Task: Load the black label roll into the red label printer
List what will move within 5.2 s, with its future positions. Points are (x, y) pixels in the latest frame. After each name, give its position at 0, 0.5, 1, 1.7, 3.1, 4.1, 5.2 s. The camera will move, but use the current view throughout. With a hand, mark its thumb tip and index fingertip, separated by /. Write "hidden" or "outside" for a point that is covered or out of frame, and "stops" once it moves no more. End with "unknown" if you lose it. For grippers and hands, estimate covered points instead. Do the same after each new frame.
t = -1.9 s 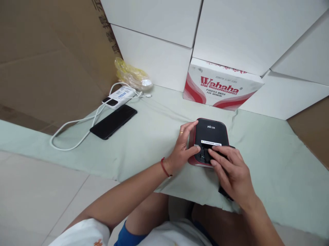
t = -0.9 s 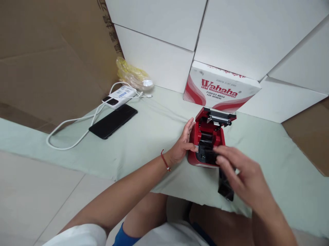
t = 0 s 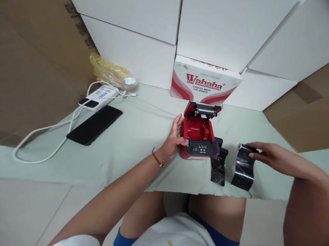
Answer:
black label roll: (246, 161) (236, 177) stops
black label roll: (218, 166) (222, 163) (226, 153) (195, 134) hidden hidden (237, 140)
left hand: (186, 142)/(182, 114) (186, 143)/(183, 114) (186, 142)/(183, 114) (196, 159)/(204, 152) (200, 161)/(208, 155) (186, 141)/(178, 111) (186, 142)/(186, 116)
right hand: (248, 153)/(241, 150) (222, 152)/(218, 147) (234, 142)/(224, 137) (201, 129)/(197, 124) (217, 144)/(198, 137) (210, 169)/(194, 156) (253, 143)/(244, 133)

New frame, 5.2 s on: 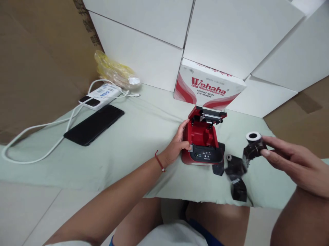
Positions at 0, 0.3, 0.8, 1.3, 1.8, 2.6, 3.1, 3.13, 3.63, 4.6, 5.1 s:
black label roll: (236, 174) (236, 174) (238, 174) (216, 150) (200, 143) (201, 140) hidden hidden hidden (202, 139) (200, 139)
black label roll: (252, 150) (222, 170) (220, 177) stops
left hand: (189, 147)/(190, 120) (190, 146)/(190, 119) (189, 146)/(190, 119) (189, 147)/(189, 120) (191, 146)/(189, 119) (202, 168)/(214, 160) (202, 169)/(213, 164) (201, 169)/(212, 163) (193, 147)/(188, 120) stops
right hand: (260, 152)/(249, 141) (228, 158)/(222, 152) (237, 163)/(232, 158) (214, 138)/(207, 129) (203, 136)/(197, 130) (213, 113)/(209, 103) (211, 144)/(202, 141) (211, 144)/(202, 141) (207, 172)/(201, 159) (207, 134)/(202, 131) (203, 137)/(200, 134)

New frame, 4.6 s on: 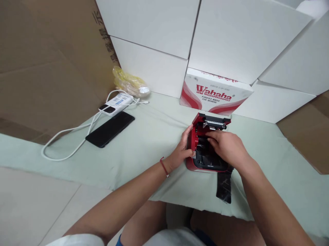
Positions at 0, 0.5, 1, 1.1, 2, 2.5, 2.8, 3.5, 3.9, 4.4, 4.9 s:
black label roll: (204, 145) (203, 145) (257, 182) (247, 184) (243, 192) stops
black label roll: (224, 185) (224, 185) (224, 185) (224, 185) (259, 181) (206, 144) (205, 143) (205, 148) hidden hidden hidden
left hand: (195, 154)/(193, 125) (195, 154)/(194, 125) (196, 152)/(195, 126) (195, 152)/(194, 126) (196, 153)/(194, 125) (202, 170)/(210, 160) (206, 173)/(214, 162) (209, 174)/(218, 165) (208, 173)/(216, 165) (197, 157)/(198, 140) (194, 155)/(191, 123)
right hand: (211, 140)/(206, 137) (208, 143)/(205, 140) (259, 170)/(253, 161) (251, 172)/(246, 168) (263, 178)/(251, 162) (210, 143)/(207, 136) (207, 141)/(204, 136) (219, 133)/(211, 125) (229, 154)/(209, 146) (226, 162)/(207, 150) (224, 183)/(201, 167)

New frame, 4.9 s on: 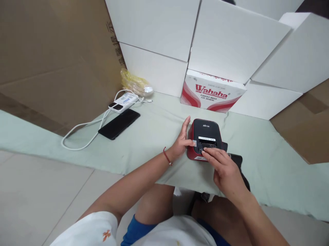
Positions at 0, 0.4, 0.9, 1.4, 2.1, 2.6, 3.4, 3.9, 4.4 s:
black label roll: (238, 166) (238, 166) (238, 166) (238, 166) (238, 166) (238, 166) (238, 166) (236, 166) (228, 155)
black label roll: hidden (203, 137) (202, 138) (203, 136) (201, 135) (282, 142) (218, 164) (213, 169) (213, 169)
right hand: (219, 165)/(199, 152) (214, 165)/(199, 153) (208, 135)/(203, 133) (224, 132)/(220, 135) (204, 134)/(202, 132) (302, 136)/(271, 121) (230, 153)/(228, 149) (234, 157)/(232, 151) (233, 149)/(234, 139)

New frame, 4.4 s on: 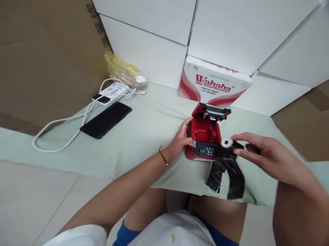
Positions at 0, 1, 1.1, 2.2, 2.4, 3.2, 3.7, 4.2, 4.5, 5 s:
black label roll: (233, 159) (202, 136) (201, 134) hidden hidden (203, 135) (248, 160) (238, 180) stops
black label roll: (216, 175) (216, 175) (216, 175) (216, 175) (216, 175) (216, 175) (216, 175) (219, 174) (218, 171) (215, 140)
left hand: (194, 143)/(194, 118) (205, 162)/(215, 155) (206, 162)/(215, 155) (194, 143)/(191, 115) (193, 143)/(187, 112) (193, 144)/(193, 118) stops
right hand: (239, 151)/(238, 139) (219, 116)/(213, 114) (222, 111)/(218, 101) (221, 164)/(202, 151) (219, 170)/(203, 154) (207, 133)/(205, 132) (254, 153)/(249, 146) (226, 157)/(222, 153) (225, 158)/(219, 152) (213, 134)/(206, 127)

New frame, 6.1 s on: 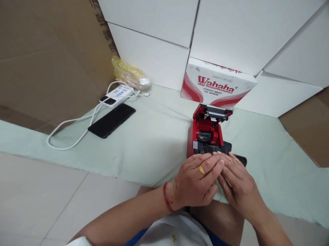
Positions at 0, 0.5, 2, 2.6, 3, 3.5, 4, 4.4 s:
black label roll: (240, 161) (240, 161) (240, 161) (240, 161) (240, 161) (240, 161) (238, 169) (245, 168)
black label roll: (205, 137) (205, 136) hidden (203, 135) (205, 138) (247, 163) (220, 173) (220, 173)
left hand: (213, 182)/(231, 162) (217, 173)/(223, 156) (201, 145)/(198, 113) (199, 145)/(193, 112) stops
right hand: (218, 174)/(209, 161) (223, 117)/(221, 100) (220, 173)/(207, 155) (219, 170)/(206, 154) (209, 136)/(202, 132) (252, 160)/(245, 154) (241, 160)/(236, 155) (249, 166)/(244, 158)

